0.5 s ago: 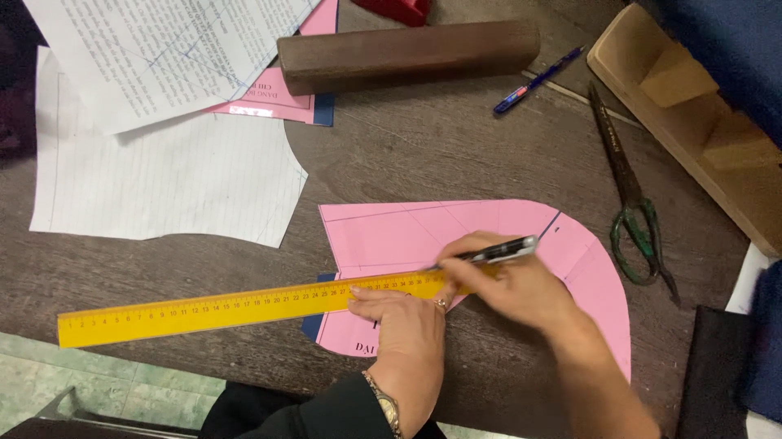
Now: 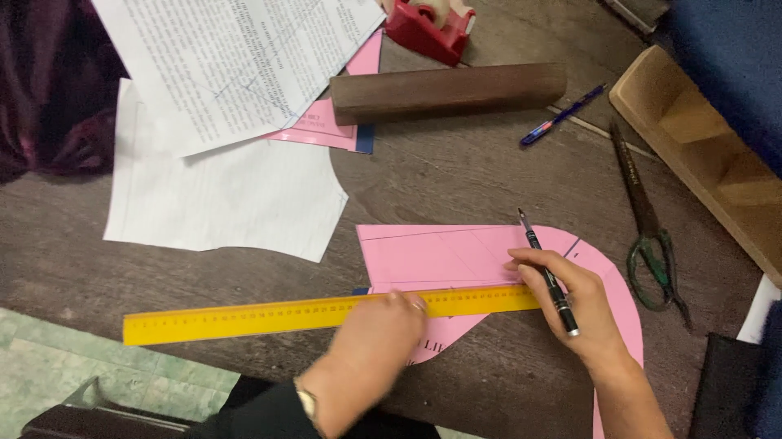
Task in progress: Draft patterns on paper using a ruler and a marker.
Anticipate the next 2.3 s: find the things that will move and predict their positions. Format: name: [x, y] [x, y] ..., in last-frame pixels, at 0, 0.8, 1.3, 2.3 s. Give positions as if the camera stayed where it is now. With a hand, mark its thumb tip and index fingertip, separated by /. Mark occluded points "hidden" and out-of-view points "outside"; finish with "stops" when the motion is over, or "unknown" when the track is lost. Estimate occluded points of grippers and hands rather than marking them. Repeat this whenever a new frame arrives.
yellow ruler: [332, 313] [304, 322] [362, 245] [310, 278]
black marker pen: [549, 276] [561, 230] [582, 265] [492, 414]
curved pink paper pattern: [489, 262] [478, 269] [494, 253] [456, 319]
left hand: [392, 322]/[405, 306] [326, 320]/[309, 325] [358, 302]/[336, 255] [359, 286]/[373, 239]
right hand: [522, 270]/[511, 256] [524, 263]/[544, 237] [541, 279]/[560, 265] [457, 397]/[467, 400]

